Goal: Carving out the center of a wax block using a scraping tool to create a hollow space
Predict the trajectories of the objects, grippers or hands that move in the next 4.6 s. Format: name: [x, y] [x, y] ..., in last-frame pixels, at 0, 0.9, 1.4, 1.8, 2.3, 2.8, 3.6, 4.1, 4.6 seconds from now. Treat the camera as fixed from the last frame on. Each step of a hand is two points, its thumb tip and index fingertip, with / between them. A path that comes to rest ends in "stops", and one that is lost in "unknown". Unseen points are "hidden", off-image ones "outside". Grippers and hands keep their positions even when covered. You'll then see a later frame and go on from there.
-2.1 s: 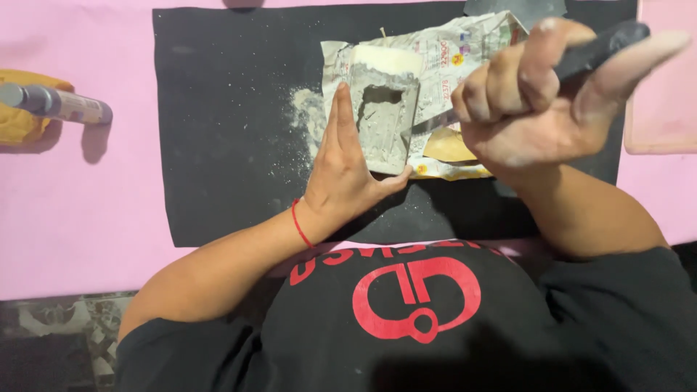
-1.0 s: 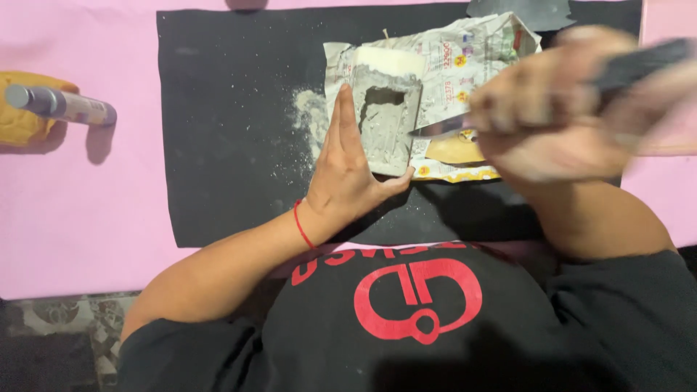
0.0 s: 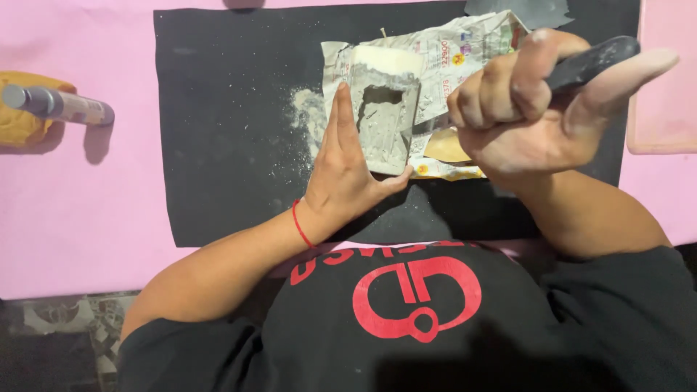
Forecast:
black-handled knife: [521, 90] [548, 97] [545, 94] [520, 99] [548, 105] [556, 111] [547, 104] [543, 98] [531, 103]
right hand: [652, 68]/[535, 107] [688, 87]/[601, 105] [674, 86]/[568, 111] [647, 93]/[533, 117] [685, 112]/[584, 126] [687, 113]/[609, 127] [692, 109]/[592, 123] [679, 100]/[574, 111] [658, 96]/[547, 117]

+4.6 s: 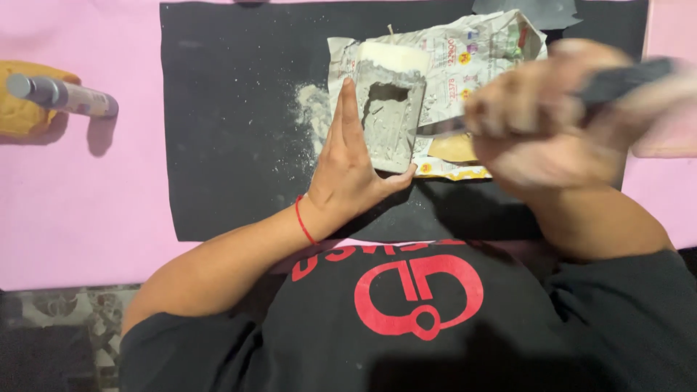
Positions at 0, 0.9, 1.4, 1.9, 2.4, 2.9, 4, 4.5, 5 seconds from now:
black-handled knife: [542, 102] [558, 107] [564, 116] [561, 124] [561, 118] [530, 119] [559, 117] [547, 111] [532, 116]
left hand: [415, 165]/[348, 88] [415, 165]/[346, 87] [417, 168]/[347, 89] [416, 166]/[346, 90] [416, 167]/[345, 89] [415, 168]/[346, 86] [417, 167]/[345, 89] [416, 167]/[344, 89] [408, 183]/[341, 96]
right hand: [673, 96]/[557, 117] outside/[630, 77] [694, 118]/[634, 134] outside/[652, 71] [673, 128]/[620, 143] [657, 115]/[540, 147] [679, 134]/[621, 143] [676, 124]/[574, 130] [661, 114]/[545, 145]

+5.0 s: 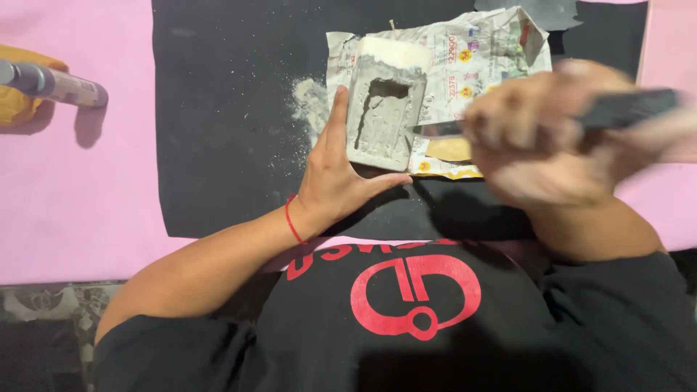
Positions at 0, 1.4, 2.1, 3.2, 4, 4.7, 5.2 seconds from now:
black-handled knife: [540, 117] [560, 117] [530, 100] [548, 106] [542, 113] [529, 108] [526, 111]
right hand: [676, 117]/[551, 147] [693, 138]/[607, 135] [672, 88]/[541, 119] [690, 109]/[557, 128] [696, 105]/[553, 138] [675, 96]/[538, 127] [669, 104]/[534, 133]

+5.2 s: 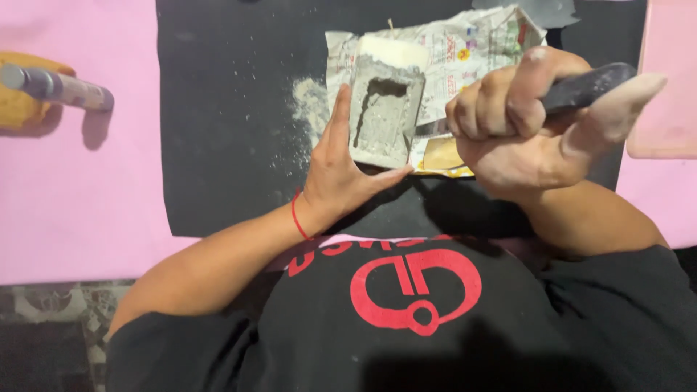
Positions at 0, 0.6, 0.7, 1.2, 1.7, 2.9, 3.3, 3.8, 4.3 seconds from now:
black-handled knife: [517, 105] [550, 108] [550, 98] [552, 110] [560, 109] [517, 96] [565, 112] [567, 126] [565, 114]
right hand: [652, 94]/[527, 127] [665, 102]/[560, 123] [672, 107]/[581, 119] [679, 118]/[578, 123] [667, 98]/[573, 114] [653, 94]/[538, 120] [681, 122]/[571, 127] [615, 139]/[597, 129] [679, 129]/[594, 121]

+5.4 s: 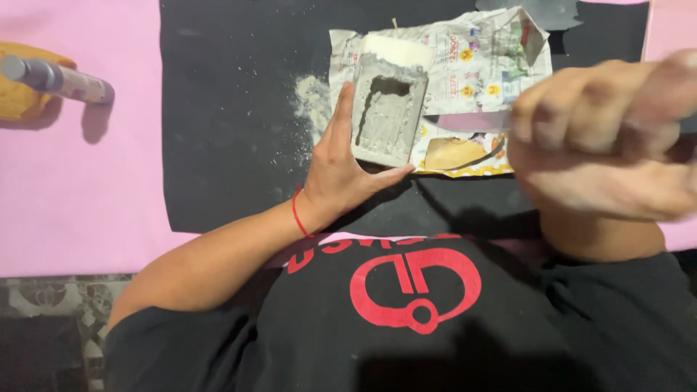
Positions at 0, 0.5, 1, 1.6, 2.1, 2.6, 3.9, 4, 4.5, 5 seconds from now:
black-handled knife: [572, 122] [569, 104] [619, 114] [609, 111] [606, 112] [598, 118] [571, 118] [573, 117] [576, 120] [567, 140]
left hand: [409, 169]/[346, 86] [410, 167]/[346, 85] [374, 125]/[361, 132] [345, 86]/[335, 75] [377, 96]/[370, 107] [322, 106]/[308, 92] [426, 165]/[412, 112] [423, 163]/[414, 119] [416, 160]/[407, 131] [416, 170]/[342, 90]
right hand: [664, 128]/[587, 133] [673, 114]/[661, 123] [680, 143]/[682, 151] outside/[634, 126] outside/[622, 134] [662, 143]/[626, 136] [653, 128]/[626, 124] [659, 136]/[626, 126] [659, 148]/[626, 132] [676, 166]/[633, 146]

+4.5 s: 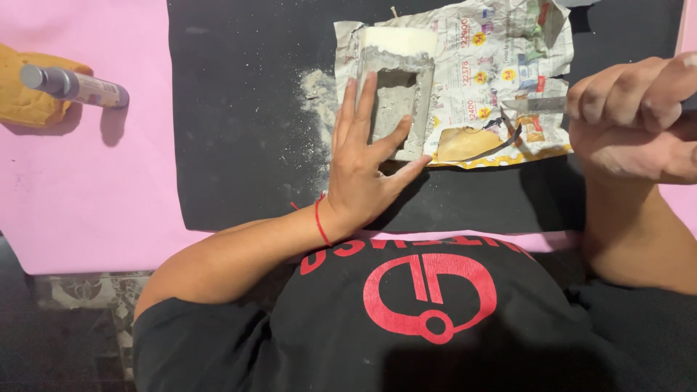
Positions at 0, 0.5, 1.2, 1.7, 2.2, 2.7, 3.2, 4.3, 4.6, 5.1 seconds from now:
black-handled knife: [601, 105] [588, 128] [566, 94] [567, 96] [565, 99] [566, 101] [571, 98] [543, 101] [575, 104] [575, 113]
left hand: [426, 153]/[415, 122] [426, 163]/[346, 82] [422, 163]/[352, 84] stops
right hand: outside/[660, 116] outside/[666, 133] [677, 96]/[586, 113] [696, 87]/[573, 112] [696, 95]/[575, 119] [687, 94]/[584, 117] outside/[584, 114] outside/[558, 121] outside/[564, 134] [691, 108]/[572, 136]

